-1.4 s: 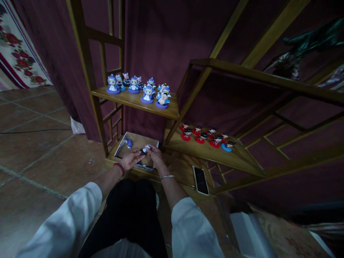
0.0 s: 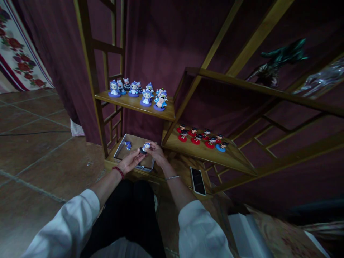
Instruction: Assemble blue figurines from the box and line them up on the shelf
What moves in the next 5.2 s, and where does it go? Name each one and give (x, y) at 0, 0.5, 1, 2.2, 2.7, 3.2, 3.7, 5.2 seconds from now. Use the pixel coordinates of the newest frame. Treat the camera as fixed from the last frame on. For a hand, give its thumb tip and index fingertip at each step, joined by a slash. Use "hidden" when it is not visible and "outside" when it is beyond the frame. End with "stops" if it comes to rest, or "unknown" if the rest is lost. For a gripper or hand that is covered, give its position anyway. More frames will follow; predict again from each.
small blue and white figurine: (146, 147) (145, 147) (145, 149) (144, 148) (144, 148) (142, 150) (143, 152) (144, 153)
round black figurine base: (143, 151) (142, 151) (142, 154) (140, 153) (141, 154) (140, 155) (141, 158) (141, 159)
right hand: (145, 149)/(145, 144) (144, 150)/(143, 145) (143, 153)/(143, 147) (143, 151)/(142, 145) (142, 152)/(142, 146) (142, 154)/(140, 147) (142, 157)/(141, 152) (143, 157)/(141, 152)

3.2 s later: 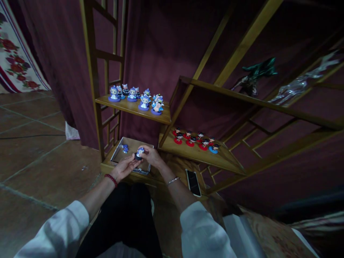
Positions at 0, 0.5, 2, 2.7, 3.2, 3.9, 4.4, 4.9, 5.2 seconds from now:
small blue and white figurine: (140, 152) (141, 155) (141, 156) (142, 154) (140, 148) (141, 145) (140, 147) (139, 145) (138, 145)
round black figurine base: (138, 157) (139, 160) (139, 161) (140, 159) (138, 154) (138, 150) (136, 151) (133, 150) (133, 151)
left hand: (136, 157)/(138, 156) (137, 159)/(138, 158) (137, 159)/(138, 159) (138, 159)/(138, 159) (136, 154)/(137, 153) (135, 154)/(133, 150) (134, 154)/(135, 151) (132, 153)/(134, 149) (131, 154)/(133, 148)
right hand: (140, 156)/(138, 150) (140, 159)/(138, 154) (140, 160)/(138, 154) (140, 158)/(138, 153) (141, 152)/(138, 144) (139, 149)/(139, 143) (138, 148)/(138, 144) stops

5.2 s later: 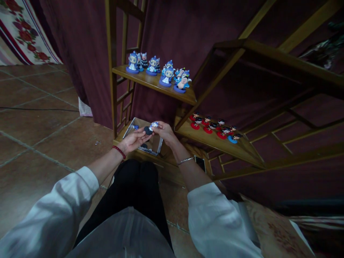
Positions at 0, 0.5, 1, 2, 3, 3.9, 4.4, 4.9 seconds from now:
small blue and white figurine: (154, 125) (153, 125) (153, 136) (153, 140) (154, 139) stops
round black figurine base: (148, 130) (147, 130) (149, 140) (150, 143) (151, 143) (152, 143) (153, 143) (154, 144)
left hand: (146, 133)/(149, 128) (146, 133)/(148, 128) (148, 142)/(149, 138) (149, 146)/(148, 142) (149, 146)/(148, 143) (149, 144)/(149, 142) (150, 144)/(150, 144) (152, 146)/(151, 147)
right hand: (151, 128)/(152, 124) (150, 128)/(150, 124) (151, 138)/(151, 135) (151, 141)/(152, 138) (153, 141)/(153, 137) (153, 141)/(153, 136) (154, 141)/(153, 137) (156, 143)/(153, 137)

